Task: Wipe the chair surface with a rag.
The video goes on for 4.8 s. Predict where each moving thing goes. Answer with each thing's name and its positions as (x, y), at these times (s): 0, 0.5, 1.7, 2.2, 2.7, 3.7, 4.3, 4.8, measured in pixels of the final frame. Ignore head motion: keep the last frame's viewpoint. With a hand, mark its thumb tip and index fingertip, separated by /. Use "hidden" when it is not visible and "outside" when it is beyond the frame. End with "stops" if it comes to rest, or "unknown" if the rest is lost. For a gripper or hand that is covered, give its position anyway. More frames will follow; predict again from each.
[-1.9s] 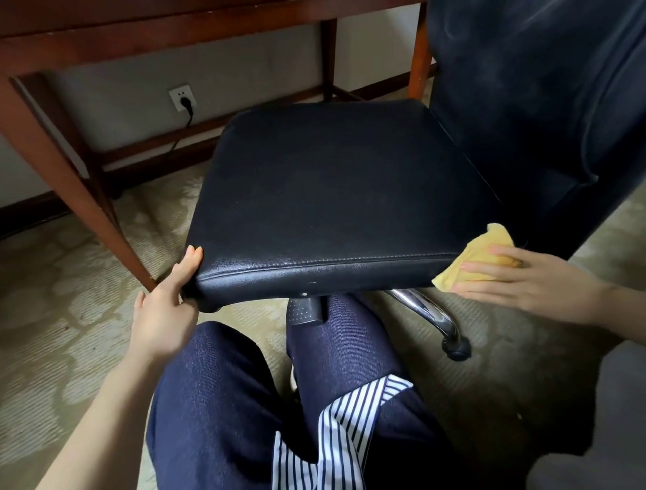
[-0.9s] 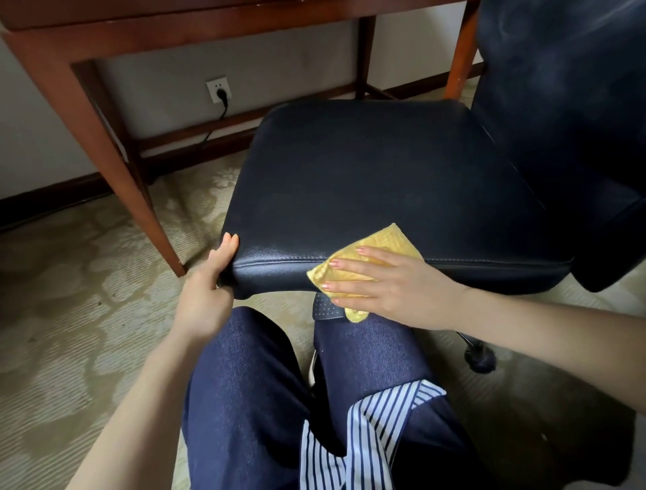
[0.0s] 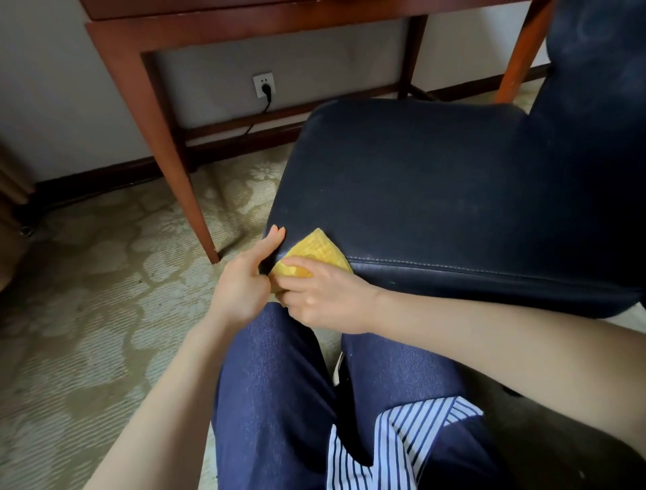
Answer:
yellow rag: (311, 260) (307, 172) (317, 181) (352, 200) outside hidden hidden hidden
black leather office chair: (505, 190) (480, 187) (470, 199) (483, 171) outside stops
left hand: (253, 280)/(279, 226) (271, 155)/(277, 182) (296, 168)/(294, 161) (327, 184)/(331, 199) outside unknown
right hand: (304, 291)/(306, 303) (304, 188)/(295, 194) (298, 186)/(287, 191) (356, 196)/(345, 205) outside unknown

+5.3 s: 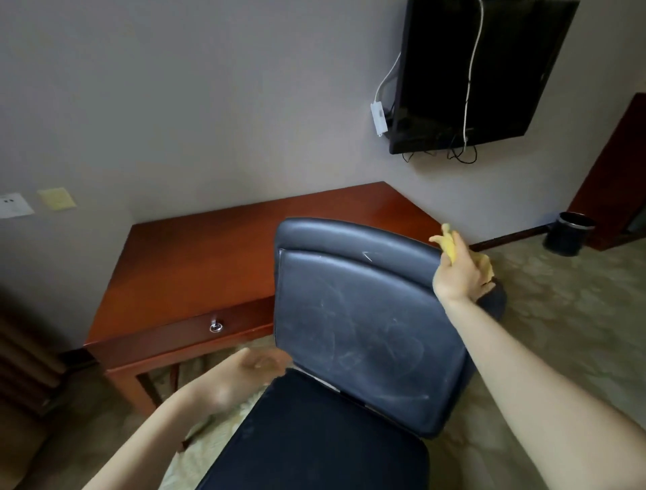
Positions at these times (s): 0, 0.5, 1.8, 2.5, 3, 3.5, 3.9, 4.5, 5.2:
yellow rag: (462, 257) (450, 264) (443, 259) (361, 229) (266, 231) (180, 279) (134, 322) (187, 269) (127, 349)
black leather office chair: (358, 372) (358, 372) (361, 355) (316, 339) (257, 364) (222, 412) (214, 442) (210, 428) (195, 459)
left hand: (282, 363)/(296, 366) (280, 363)/(296, 361) (337, 243)/(347, 213) (259, 257)/(264, 216) (172, 294)/(183, 244) (109, 348)/(113, 288) (77, 410)/(63, 342) (56, 430)/(41, 360) (45, 435)/(55, 363)
right hand: (447, 254)/(454, 231) (427, 275)/(425, 244) (420, 290)/(416, 250) (355, 246)/(336, 217) (247, 255)/(246, 222) (153, 327)/(160, 278) (106, 369)/(107, 320) (170, 273)/(190, 245) (100, 375)/(116, 341)

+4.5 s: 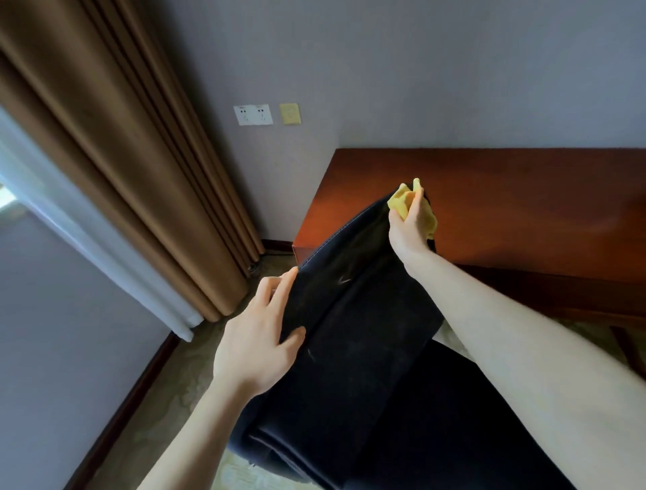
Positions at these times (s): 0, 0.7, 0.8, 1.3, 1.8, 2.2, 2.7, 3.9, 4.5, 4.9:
yellow rag: (412, 209) (353, 275) (336, 291) (304, 340) (352, 257) (406, 203) (415, 194) (333, 237) (347, 235) (293, 300)
black leather office chair: (384, 369) (335, 395) (327, 399) (324, 410) (329, 397) (365, 363) (370, 352) (356, 405) (359, 408) (361, 409)
left hand: (305, 327)/(301, 261) (297, 327)/(307, 267) (299, 334)/(306, 264) (287, 339)/(297, 275) (308, 332)/(302, 271) (318, 334)/(311, 274) (305, 340)/(311, 275) (251, 418)/(248, 319) (242, 418)/(248, 319) (250, 419)/(250, 317)
right hand: (395, 209)/(421, 184) (329, 289)/(343, 262) (313, 308)/(330, 274) (264, 368)/(276, 333) (330, 269)/(347, 238) (388, 207)/(398, 183) (397, 194)/(401, 179) (325, 265)/(317, 230) (328, 250)/(325, 223) (275, 334)/(268, 293)

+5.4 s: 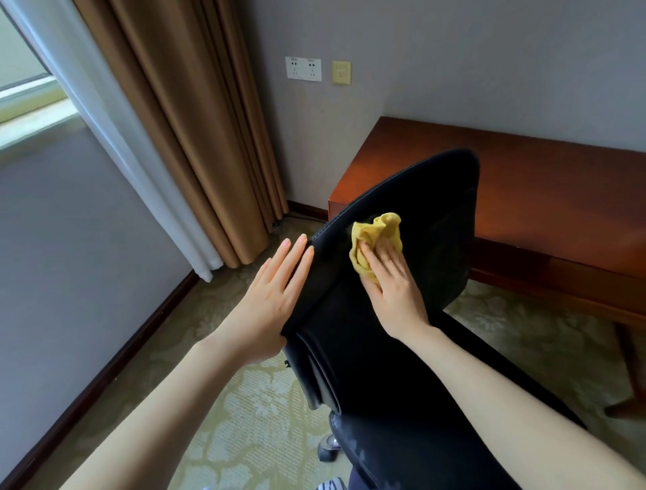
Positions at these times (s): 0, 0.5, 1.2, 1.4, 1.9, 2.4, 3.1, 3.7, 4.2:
yellow rag: (376, 243) (398, 194) (346, 276) (404, 241) (416, 229) (376, 268) (352, 296) (423, 228) (437, 222)
black leather office chair: (404, 331) (403, 327) (407, 324) (407, 326) (408, 326) (407, 326) (406, 321) (410, 308) (404, 300)
left hand: (276, 336)/(309, 247) (290, 337)/(309, 246) (301, 329)/(313, 241) (301, 329)/(319, 246) (304, 330)/(319, 244) (307, 330)/(320, 245) (304, 330)/(316, 246) (308, 326)/(323, 235) (309, 314)/(320, 232)
right hand: (359, 272)/(368, 236) (371, 205)/(385, 179) (345, 312)/(330, 281) (388, 263)/(391, 233) (390, 242)/(407, 215) (368, 253)/(385, 243) (328, 288)/(354, 254) (418, 211)/(439, 194) (433, 204)/(467, 201)

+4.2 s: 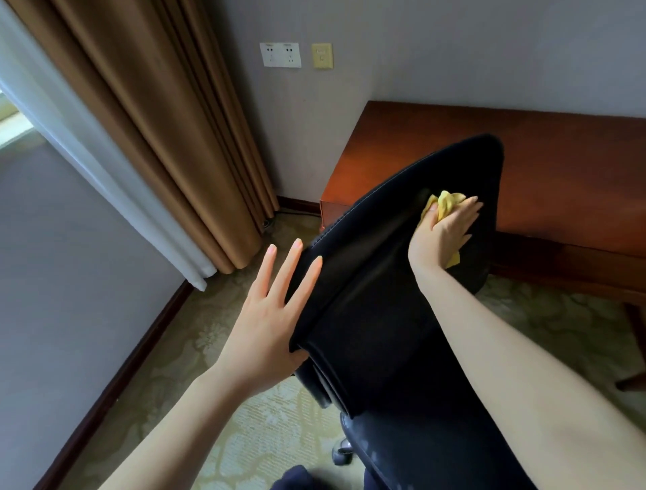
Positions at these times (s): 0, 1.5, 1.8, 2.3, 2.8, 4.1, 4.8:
yellow rag: (444, 224) (429, 226) (509, 229) outside (566, 229) (590, 232) (644, 276)
black leather office chair: (416, 328) (466, 289) (492, 280) (506, 269) (515, 271) (517, 274) (521, 272)
left hand: (308, 349)/(313, 256) (417, 199)/(442, 179) (529, 191)/(577, 184) (569, 195)/(611, 199) (573, 195)/(611, 195) (577, 193)/(634, 193) (579, 194)/(633, 191)
right hand: (438, 206)/(476, 198) (406, 218)/(437, 196) (499, 215)/(542, 209) outside (547, 210)/(581, 210) (572, 215)/(620, 211) (631, 257)/outside

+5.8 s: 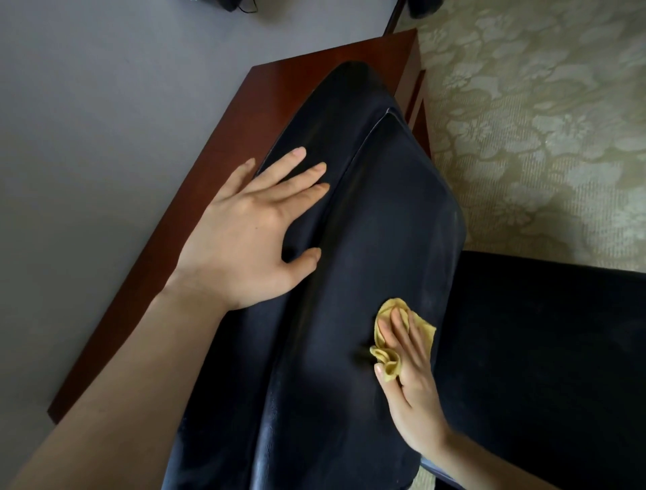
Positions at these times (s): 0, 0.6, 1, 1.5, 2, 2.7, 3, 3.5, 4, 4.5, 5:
yellow rag: (402, 337) (445, 185) (425, 203) (371, 341) (374, 349) (256, 413) (294, 411) (367, 359) (340, 296) (257, 322) (334, 388)
black leather office chair: (409, 328) (406, 318) (404, 319) (424, 322) (422, 368) (411, 393) (394, 394) (415, 336) (445, 291) (428, 313) (428, 334)
left hand: (323, 243)/(326, 183) (327, 235)/(333, 173) (326, 234)/(332, 173) (323, 198)/(318, 156) outside outside outside (343, 444)/(273, 441) (340, 391)/(295, 338) (335, 416)/(295, 364) (351, 461)/(277, 417)
right hand: (376, 355)/(380, 313) (429, 184)/(445, 157) (401, 208)/(417, 174) (344, 371)/(344, 318) (353, 372)/(345, 321) (260, 444)/(210, 422) (293, 431)/(253, 441) (371, 362)/(351, 390) (354, 307)/(322, 329) (246, 318)/(188, 345) (325, 420)/(308, 434)

